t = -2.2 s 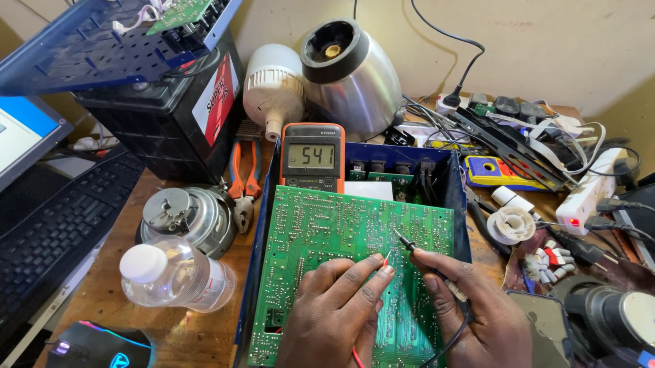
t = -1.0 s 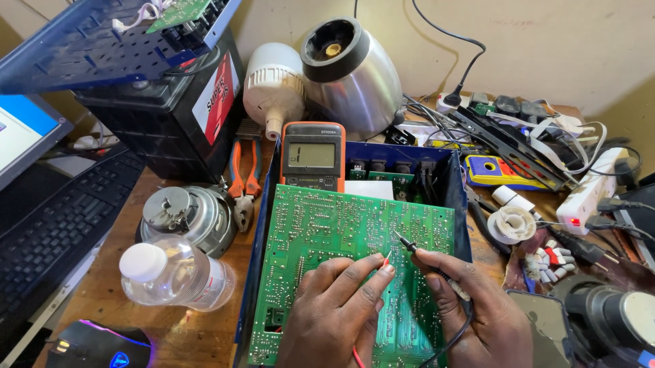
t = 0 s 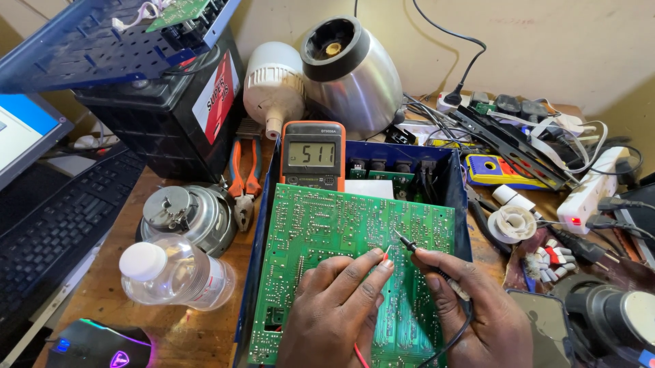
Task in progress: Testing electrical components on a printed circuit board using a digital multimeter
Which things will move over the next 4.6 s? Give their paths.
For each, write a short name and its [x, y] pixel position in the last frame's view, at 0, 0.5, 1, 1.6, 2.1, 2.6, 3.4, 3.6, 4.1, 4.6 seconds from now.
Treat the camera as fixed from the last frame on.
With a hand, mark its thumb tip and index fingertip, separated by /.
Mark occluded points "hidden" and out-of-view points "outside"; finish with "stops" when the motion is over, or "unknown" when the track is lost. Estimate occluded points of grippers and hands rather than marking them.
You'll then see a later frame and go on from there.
black multimeter probe: [434, 267] [434, 267] [434, 267] [434, 267] [434, 268] [434, 267] [442, 267] [453, 281] [430, 229] [428, 234]
right hand: [432, 278]/[422, 255] [432, 278]/[420, 255] [431, 278]/[421, 255] [431, 278]/[422, 255] [432, 278]/[422, 255] [430, 278]/[421, 257] [433, 278]/[430, 252] [435, 275]/[438, 275] [422, 232]/[412, 221] [420, 237]/[409, 227]

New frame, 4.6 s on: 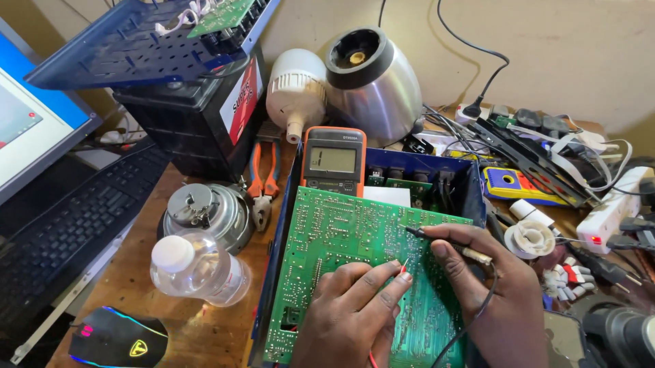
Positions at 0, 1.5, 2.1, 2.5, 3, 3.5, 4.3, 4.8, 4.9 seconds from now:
black multimeter probe: [447, 244] [439, 245] [441, 247] [438, 245] [445, 251] [443, 251] [443, 253] [458, 256] [476, 264]
right hand: [439, 247]/[428, 236] [434, 254]/[423, 231] [433, 254]/[423, 234] [431, 253]/[421, 233] [435, 252]/[423, 242] [434, 251]/[424, 239] [433, 255]/[423, 239] [448, 251]/[436, 248] [470, 252]/[454, 254]

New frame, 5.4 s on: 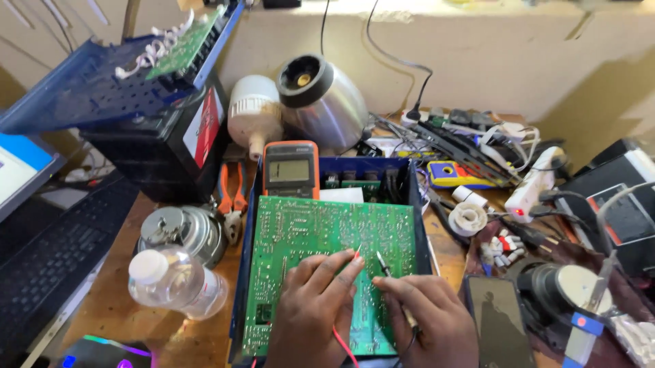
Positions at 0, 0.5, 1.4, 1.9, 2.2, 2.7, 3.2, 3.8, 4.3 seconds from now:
green printed circuit board: [332, 281] [332, 281] [332, 281] [338, 281] [368, 271] [368, 269] [370, 276] [376, 281] [376, 281]
red multimeter probe: [344, 279] [344, 273] [346, 263] [244, 259] [252, 263] [268, 235] [276, 241] [280, 247] [280, 245]
black multimeter probe: [396, 289] [397, 276] [442, 239] [413, 194] [450, 176] [435, 174] [379, 236] [336, 245] [334, 246]
left hand: [355, 284]/[362, 258] [351, 279]/[360, 256] [358, 266]/[361, 243] [252, 259]/[254, 233] [263, 261]/[261, 233] [275, 241]/[286, 219] [285, 241]/[284, 211] [286, 245]/[294, 222] [288, 243]/[295, 222]
right hand: [389, 295]/[379, 280] [391, 290]/[383, 259] [432, 245]/[419, 231] [396, 219]/[392, 199] [424, 195]/[435, 174] [417, 182]/[420, 170] [374, 240]/[363, 228] [336, 256]/[323, 234] [337, 257]/[320, 234]

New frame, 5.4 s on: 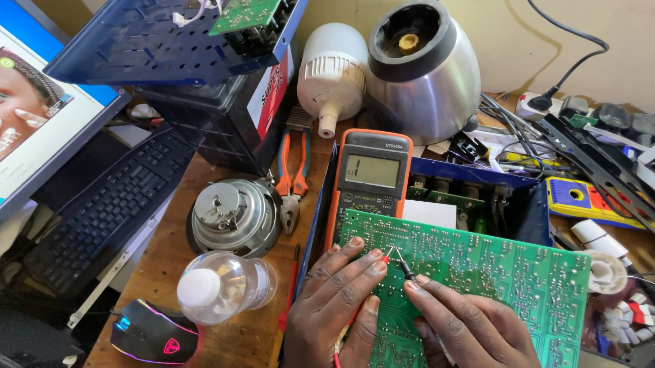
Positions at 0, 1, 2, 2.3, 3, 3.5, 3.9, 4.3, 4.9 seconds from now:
red multimeter probe: [362, 294] [364, 294] [360, 315] [357, 330] [356, 322] [357, 311] [352, 313] [347, 315] [347, 317]
black multimeter probe: [424, 298] [430, 302] [436, 316] [432, 314] [445, 331] [441, 323] [443, 324] [447, 336] [448, 335]
left hand: [372, 295]/[384, 265] [372, 295]/[387, 268] [367, 313]/[387, 291] [365, 321]/[391, 307] [368, 314]/[388, 299] [367, 303]/[389, 288] [367, 306]/[386, 287] [361, 310]/[380, 299] [361, 313]/[381, 303]
right hand: [422, 314]/[409, 280] [431, 315]/[419, 281] [430, 331]/[421, 289] [428, 332]/[417, 290] [436, 341]/[431, 308] [436, 331]/[426, 300] [439, 332]/[431, 304] [442, 341]/[432, 317] [445, 339]/[432, 311]

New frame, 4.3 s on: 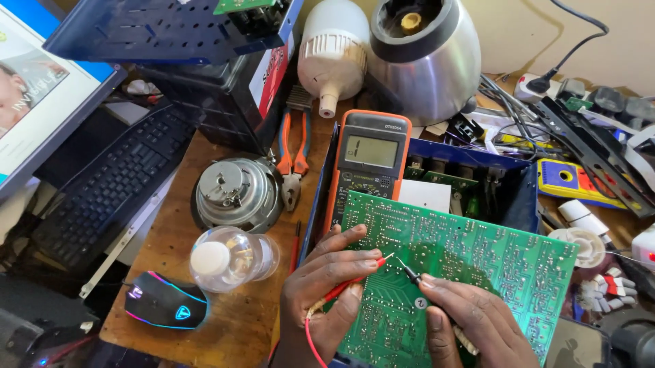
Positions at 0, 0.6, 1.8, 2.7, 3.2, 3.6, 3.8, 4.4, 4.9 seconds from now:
black multimeter probe: [437, 304] [438, 303] [443, 300] [448, 300] [451, 290] stops
right hand: [432, 308]/[424, 287] [435, 306]/[424, 282] [439, 303]/[426, 279] [445, 298]/[431, 278] [447, 293]/[437, 266] [447, 293]/[435, 270] [445, 294]/[435, 271] [448, 291]/[437, 265] [449, 290]/[435, 269]

